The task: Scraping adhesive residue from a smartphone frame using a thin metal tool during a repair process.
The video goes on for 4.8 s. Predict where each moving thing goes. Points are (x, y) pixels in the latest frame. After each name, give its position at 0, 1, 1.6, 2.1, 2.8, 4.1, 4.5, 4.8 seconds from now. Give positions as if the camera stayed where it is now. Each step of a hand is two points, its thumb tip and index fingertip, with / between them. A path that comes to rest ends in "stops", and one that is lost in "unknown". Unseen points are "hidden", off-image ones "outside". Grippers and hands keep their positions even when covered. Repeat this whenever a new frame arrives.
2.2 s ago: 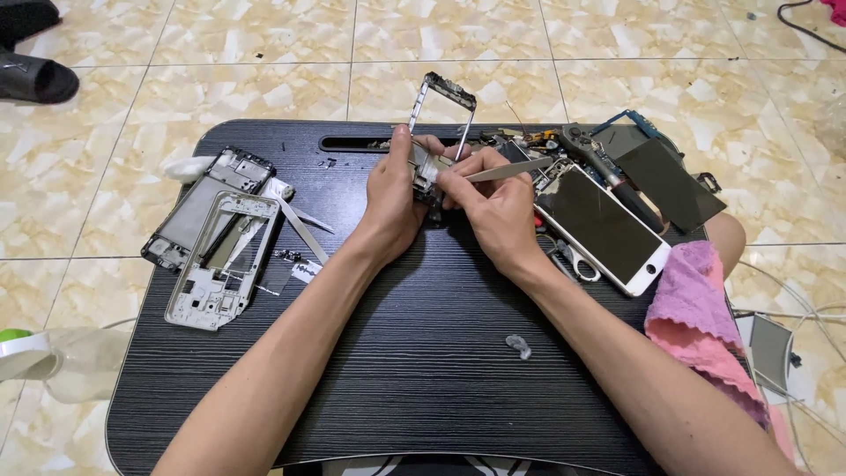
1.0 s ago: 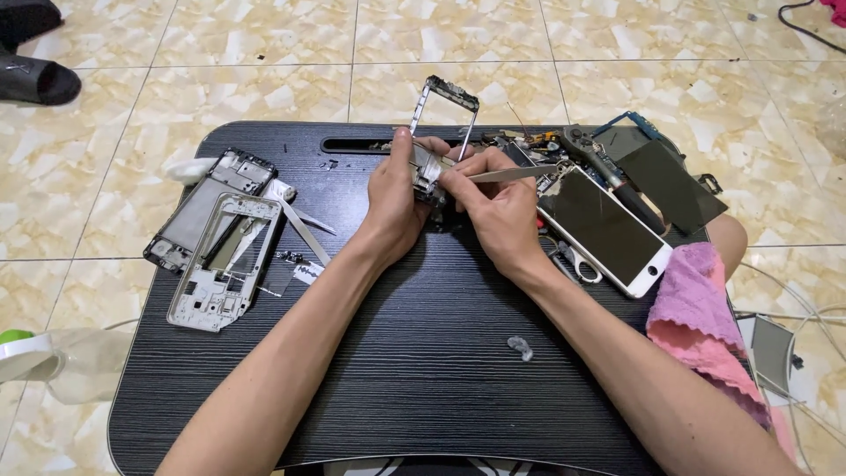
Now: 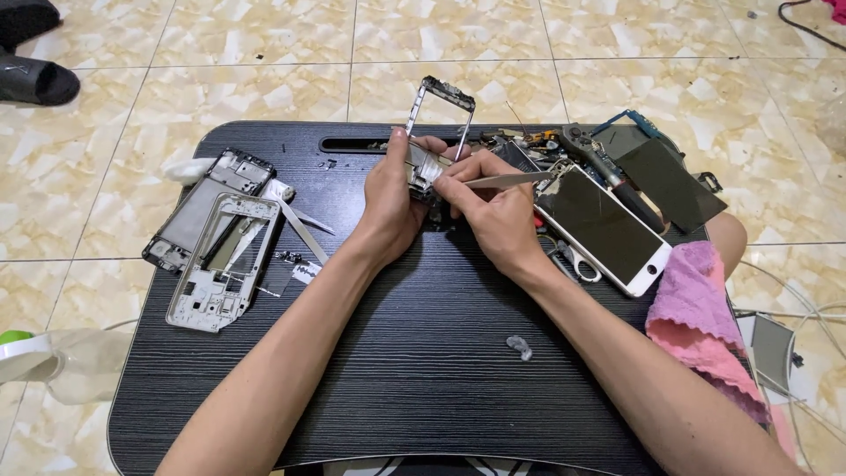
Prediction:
right hand: (433, 182)/(447, 190) (433, 186)/(445, 194) (435, 183)/(446, 192) (454, 169)/(465, 181) (435, 180)/(448, 188) (427, 192)/(438, 193) (435, 181)/(442, 187) (430, 188)/(441, 190)

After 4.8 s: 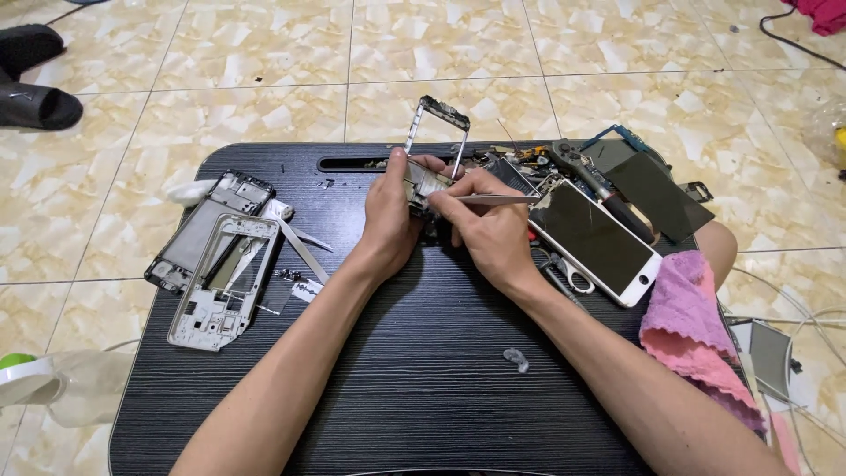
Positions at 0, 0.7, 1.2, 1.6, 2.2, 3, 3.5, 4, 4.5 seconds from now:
right hand: (425, 202)/(436, 204) (438, 192)/(445, 194) (422, 201)/(429, 199) (425, 206)/(433, 206) (423, 204)/(427, 205) (425, 208)/(429, 205) (435, 203)/(438, 201) (445, 197)/(446, 200) (446, 188)/(456, 183)

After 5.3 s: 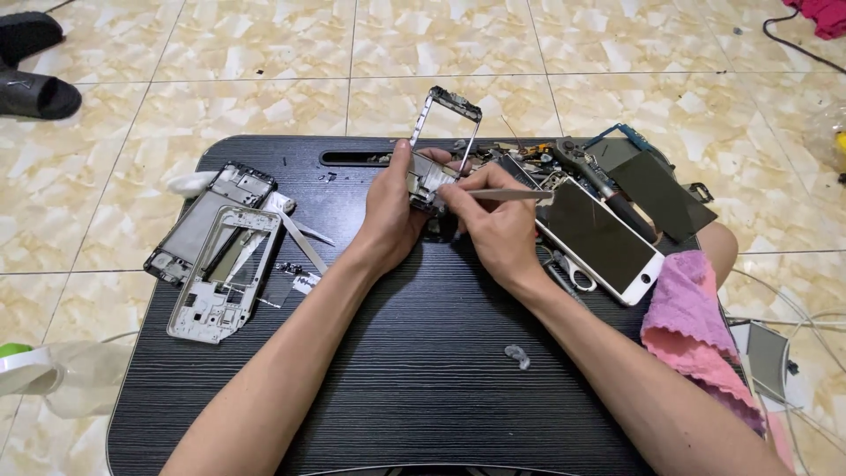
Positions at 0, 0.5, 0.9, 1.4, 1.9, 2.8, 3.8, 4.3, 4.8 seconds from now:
left hand: (399, 139)/(447, 153) (397, 140)/(443, 154) (394, 140)/(442, 154) (395, 141)/(443, 155) (390, 142)/(439, 154) (390, 141)/(440, 154) (394, 141)/(441, 154) (389, 140)/(438, 152) (393, 140)/(429, 135)
right hand: (437, 190)/(450, 197) (439, 193)/(449, 194) (437, 197)/(449, 197) (442, 194)/(452, 195) (439, 194)/(448, 204) (445, 186)/(449, 203) (437, 191)/(440, 207) (439, 193)/(441, 206) (457, 182)/(457, 197)

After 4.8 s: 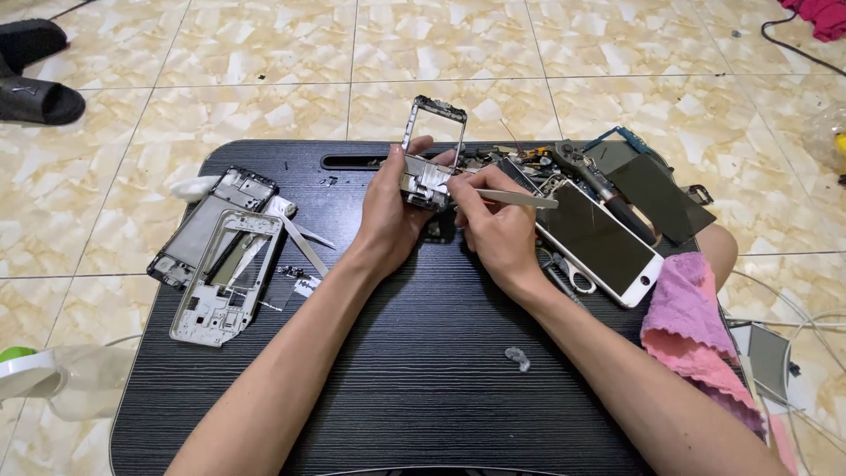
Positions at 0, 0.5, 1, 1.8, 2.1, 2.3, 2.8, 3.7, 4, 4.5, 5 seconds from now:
hollow metal smartphone frame: (430, 164) (433, 167) (416, 165) stops
thin metal scraping tool: (505, 197) (507, 197) (513, 194) (495, 194) (497, 190) (492, 194) (488, 194) (488, 196) (485, 195) (487, 196) (478, 201)
left hand: (392, 143)/(427, 138) (398, 155)/(428, 138) (378, 137)/(413, 151) (359, 145)/(419, 137) stops
right hand: (455, 184)/(455, 199) (457, 180)/(457, 197) (466, 170)/(459, 193) (447, 182)/(447, 202) (449, 180)/(445, 203) (444, 184)/(440, 206) (441, 183)/(438, 201) (443, 187)/(439, 209) (441, 185)/(438, 205) (440, 186)/(439, 208) (430, 186)/(431, 204)

